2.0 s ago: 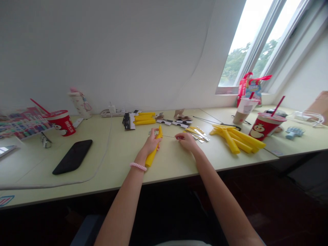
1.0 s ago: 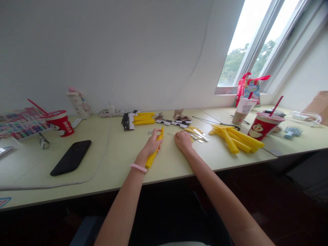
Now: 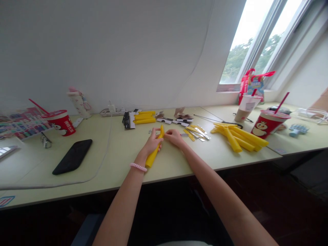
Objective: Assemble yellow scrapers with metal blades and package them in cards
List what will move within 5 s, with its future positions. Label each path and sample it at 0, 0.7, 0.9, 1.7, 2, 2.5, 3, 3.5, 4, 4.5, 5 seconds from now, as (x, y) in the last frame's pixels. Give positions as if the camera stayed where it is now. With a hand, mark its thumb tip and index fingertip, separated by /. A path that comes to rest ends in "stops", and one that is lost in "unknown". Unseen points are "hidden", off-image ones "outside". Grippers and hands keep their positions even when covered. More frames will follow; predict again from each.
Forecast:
left hand: (164, 139)/(162, 130) (162, 136)/(158, 130) (160, 135)/(155, 130) (161, 136)/(156, 130) (161, 136)/(156, 130) (160, 136)/(156, 130) (161, 137)/(158, 131) (162, 138)/(159, 130) (164, 139)/(164, 130) (163, 138)/(161, 130) (162, 138)/(159, 130)
right hand: (165, 135)/(165, 137) (176, 131)/(176, 131) (182, 134)/(182, 135) (178, 136)/(178, 136) (179, 136)/(178, 136) (178, 136)/(178, 137) (177, 138)/(177, 137) (177, 137)/(176, 136) (178, 137)/(177, 138) (175, 135)/(175, 137) (176, 137)/(177, 135)

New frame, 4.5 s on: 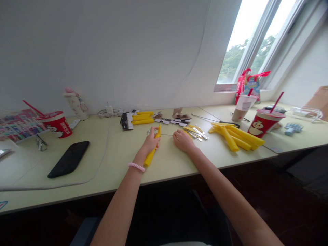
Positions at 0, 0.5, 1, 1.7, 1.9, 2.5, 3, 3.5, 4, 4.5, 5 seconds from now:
right hand: (173, 136)/(173, 138) (174, 137)/(175, 135) (173, 136)/(175, 136) (172, 136)/(176, 139) (172, 135)/(176, 139) (171, 137)/(174, 137) (172, 137)/(175, 137) (173, 135)/(176, 138) (174, 134)/(176, 139) (175, 133)/(178, 139) (177, 131)/(180, 137)

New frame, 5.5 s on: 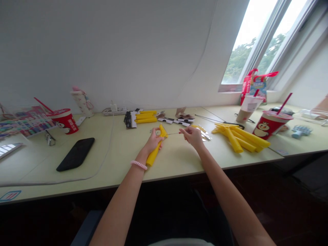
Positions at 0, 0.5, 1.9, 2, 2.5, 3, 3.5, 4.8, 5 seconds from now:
yellow T-shaped scraper: (156, 146) (156, 145) (148, 138) (147, 138) (145, 138) (145, 139) (147, 139) (147, 139) (151, 140)
thin metal screwdriver: (175, 133) (174, 133) (197, 117) (195, 121) hidden hidden hidden hidden (177, 119)
left hand: (164, 137)/(161, 131) (163, 137)/(159, 130) (151, 129)/(146, 124) (150, 129)/(144, 124) (145, 129)/(139, 127) (146, 130)/(140, 127) (149, 130)/(144, 126) (148, 129)/(143, 125) (156, 132)/(152, 126)
right hand: (181, 129)/(183, 135) (179, 132)/(181, 134) (196, 121)/(190, 126) (191, 121)/(187, 126) (156, 134)/(157, 134) (157, 134)/(159, 135) (163, 133)/(164, 132) (169, 127)/(170, 128) (169, 126)/(171, 127)

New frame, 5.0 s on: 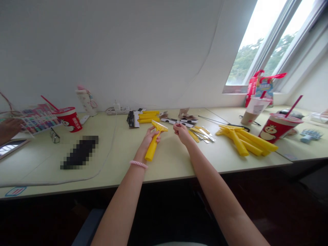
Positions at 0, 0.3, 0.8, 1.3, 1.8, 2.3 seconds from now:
left hand: (160, 133)/(156, 126) (164, 136)/(161, 128) (167, 138)/(166, 130) (166, 138)/(164, 131) (162, 134)/(158, 130) (164, 136)/(160, 130)
right hand: (173, 126)/(175, 127) (169, 128)/(169, 128) (167, 130)/(167, 129) (167, 130)/(167, 130) (181, 129)/(177, 127) (181, 127)/(180, 127)

